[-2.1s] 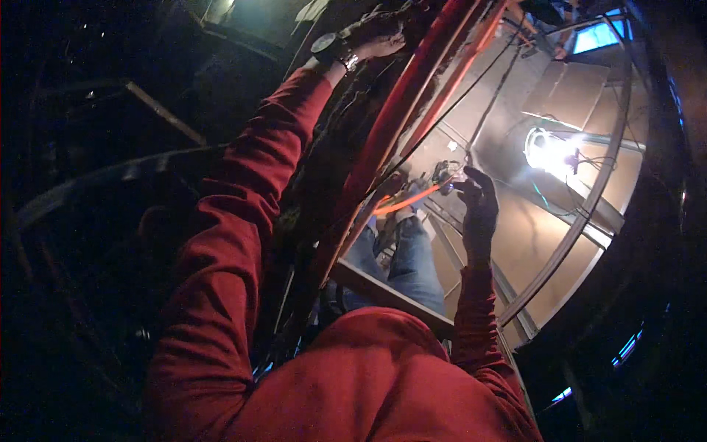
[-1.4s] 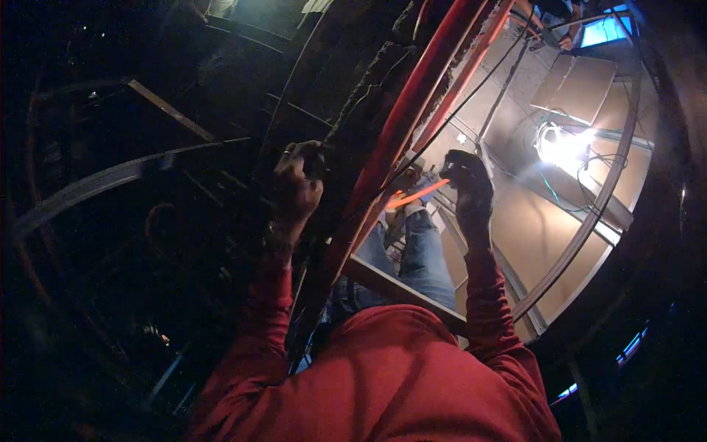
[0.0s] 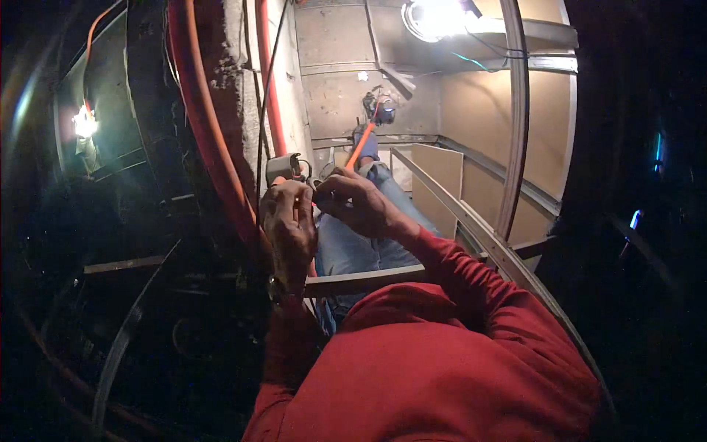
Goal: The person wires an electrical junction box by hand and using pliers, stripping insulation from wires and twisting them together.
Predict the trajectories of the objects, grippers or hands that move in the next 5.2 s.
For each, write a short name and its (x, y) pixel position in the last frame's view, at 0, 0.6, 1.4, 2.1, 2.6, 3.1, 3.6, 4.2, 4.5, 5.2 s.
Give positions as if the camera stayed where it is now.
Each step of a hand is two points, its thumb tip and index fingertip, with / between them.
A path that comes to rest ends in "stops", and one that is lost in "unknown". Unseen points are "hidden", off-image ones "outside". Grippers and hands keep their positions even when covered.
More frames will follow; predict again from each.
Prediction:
roll of black electrical tape: (317, 197) (357, 169) (383, 138) (395, 128) (395, 123) (386, 121) (386, 116) stops
orange conduit with red and black wires: (353, 158) (353, 158) (349, 178) (346, 191) (329, 221) (331, 230) (341, 237) (327, 228) (327, 228) (330, 235)
left hand: (308, 195)/(307, 190) (344, 163)/(337, 161) (370, 136)/(371, 138) (384, 118)/(381, 120) (379, 111)/(380, 101) (378, 108)/(379, 106) stops
right hand: (324, 205)/(323, 197) (356, 177)/(357, 163) (377, 150)/(379, 128) (386, 126)/(399, 126) (388, 121)/(392, 126) (381, 118)/(382, 122) (382, 113)/(381, 114) (382, 114)/(382, 117) stops

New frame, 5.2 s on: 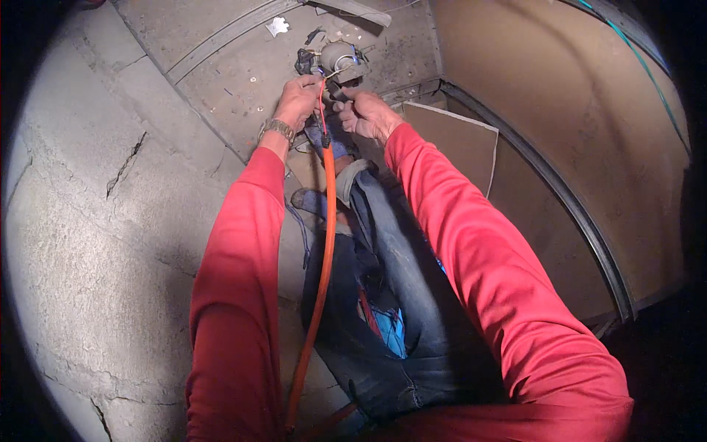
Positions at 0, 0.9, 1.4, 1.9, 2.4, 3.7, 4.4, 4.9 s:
roll of black electrical tape: (336, 93) (338, 93) (338, 86) (336, 86) (329, 69) (333, 89) (327, 73) (328, 87)
orange conduit with red and black wires: (325, 276) (317, 275) (305, 276) (310, 277) (328, 273) (337, 277) (310, 279) (362, 271)
left hand: (322, 82)/(327, 83) (322, 76)/(324, 86) (323, 73)/(327, 80) (323, 88)/(322, 87) (324, 81)/(321, 92) (328, 78)/(325, 92) (336, 85)/(325, 86) (325, 73)/(326, 84)
right hand: (343, 88)/(336, 99) (340, 85)/(337, 88) (348, 82)/(342, 87) (347, 76)/(341, 85) (329, 58)/(339, 63) (335, 88)/(337, 84) (327, 63)/(350, 63) (329, 94)/(328, 84)

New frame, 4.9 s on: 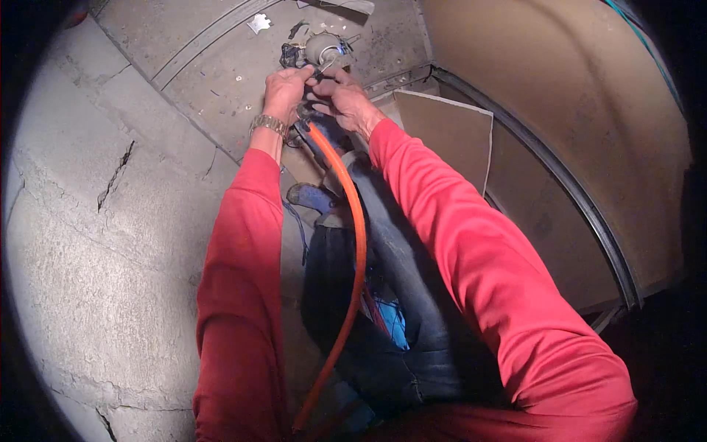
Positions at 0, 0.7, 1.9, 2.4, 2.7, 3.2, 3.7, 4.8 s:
orange conduit with red and black wires: (360, 265) (335, 272) (344, 271) (324, 274) (321, 275) (343, 272) (316, 277) (330, 275)
left hand: (312, 65)/(313, 76) (322, 83)/(313, 85) (310, 83)/(309, 88) (313, 86)/(309, 92) (308, 85)/(303, 91) (318, 88)/(315, 93) (310, 86)/(305, 92) (317, 83)/(315, 94)
right hand: (317, 86)/(316, 76) (305, 58)/(328, 52) (309, 64)/(313, 71) (321, 84)/(314, 98) (319, 88)/(325, 96) (310, 62)/(311, 74) (320, 88)/(320, 99) (326, 71)/(319, 75)

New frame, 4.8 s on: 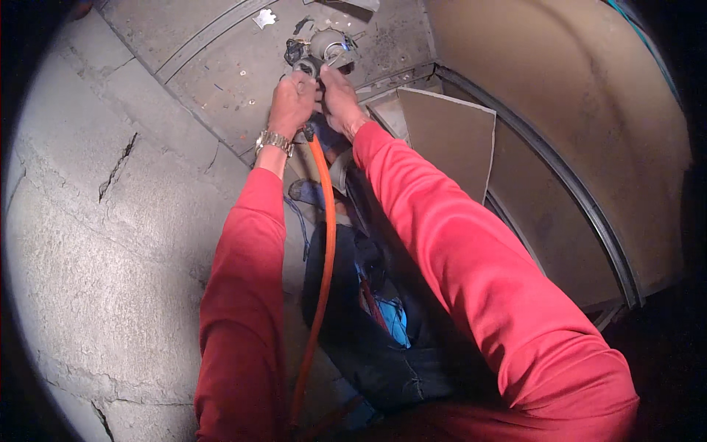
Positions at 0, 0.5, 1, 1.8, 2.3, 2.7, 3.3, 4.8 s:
roll of black electrical tape: (308, 69) (317, 83) (314, 67) (320, 88) (334, 62) (335, 74) hidden hidden
orange conduit with red and black wires: (328, 271) (329, 271) (337, 269) (336, 272) (354, 264) (343, 267) (357, 261) (322, 268)
left hand: (316, 79)/(314, 90) (310, 84)/(307, 89) (309, 83)/(309, 84) (310, 82)/(310, 84) (323, 76)/(324, 75) (322, 79)/(312, 83) (317, 73)/(314, 84) (332, 80)/(332, 86)
right hand: (325, 68)/(318, 72) (317, 88)/(316, 97) (306, 60)/(317, 71) (319, 84)/(324, 96) (323, 45)/(326, 52) (337, 48)/(329, 58) (320, 82)/(322, 76) (330, 78)/(333, 85)

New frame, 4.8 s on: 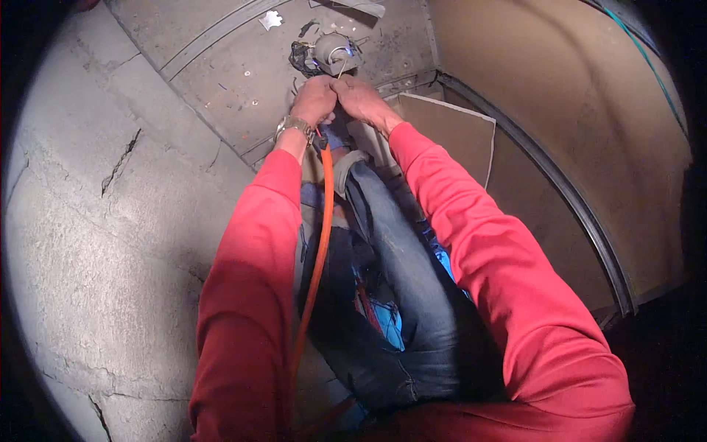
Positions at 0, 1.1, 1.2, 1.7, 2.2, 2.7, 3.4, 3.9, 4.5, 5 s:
roll of black electrical tape: hidden (392, 161) (383, 161) (357, 202) hidden hidden hidden hidden hidden hidden
orange conduit with red and black wires: (318, 271) (297, 191) (303, 235) (303, 235) (303, 235) (346, 180) (312, 235) (319, 178) hidden hidden
left hand: (335, 84)/(334, 90) (344, 84)/(337, 82) (351, 109)/(340, 95) (337, 205)/(333, 190) (311, 246)/(310, 223) (310, 99)/(307, 95) (309, 81)/(315, 71) (308, 69)/(313, 63) (319, 57)/(323, 52) (328, 62)/(335, 54)
right hand: (333, 82)/(335, 89) (407, 138)/(384, 148) (402, 136)/(373, 144) (363, 172)/(351, 174) (360, 140)/(357, 146) (320, 57)/(324, 57) (329, 62)/(327, 54) (343, 51)/(344, 52) (348, 56)/(354, 59) (352, 62)/(352, 53)

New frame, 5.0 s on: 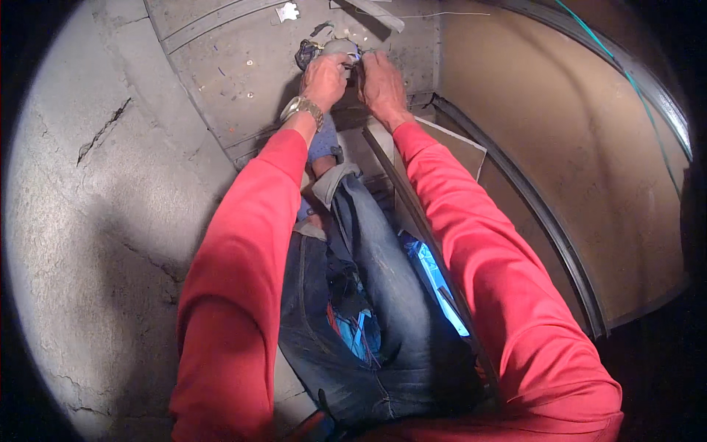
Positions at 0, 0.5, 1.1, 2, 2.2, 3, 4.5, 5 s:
roll of black electrical tape: hidden hidden hidden hidden hidden hidden (366, 89) (351, 92)
orange conduit with red and black wires: hidden (284, 256) (278, 252) (277, 256) (284, 257) (284, 258) (285, 266) (293, 268)
left hand: (340, 67)/(349, 61) (339, 69)/(347, 63) (337, 69)/(345, 65) (337, 67)/(344, 62) (334, 68)/(340, 64) stops
right hand: (364, 71)/(366, 63) (354, 67)/(356, 74) (351, 79)/(358, 64) (351, 64)/(356, 71) (344, 63)/(346, 71) (348, 67)/(355, 64) (345, 69)/(345, 77) (346, 73)/(342, 73)

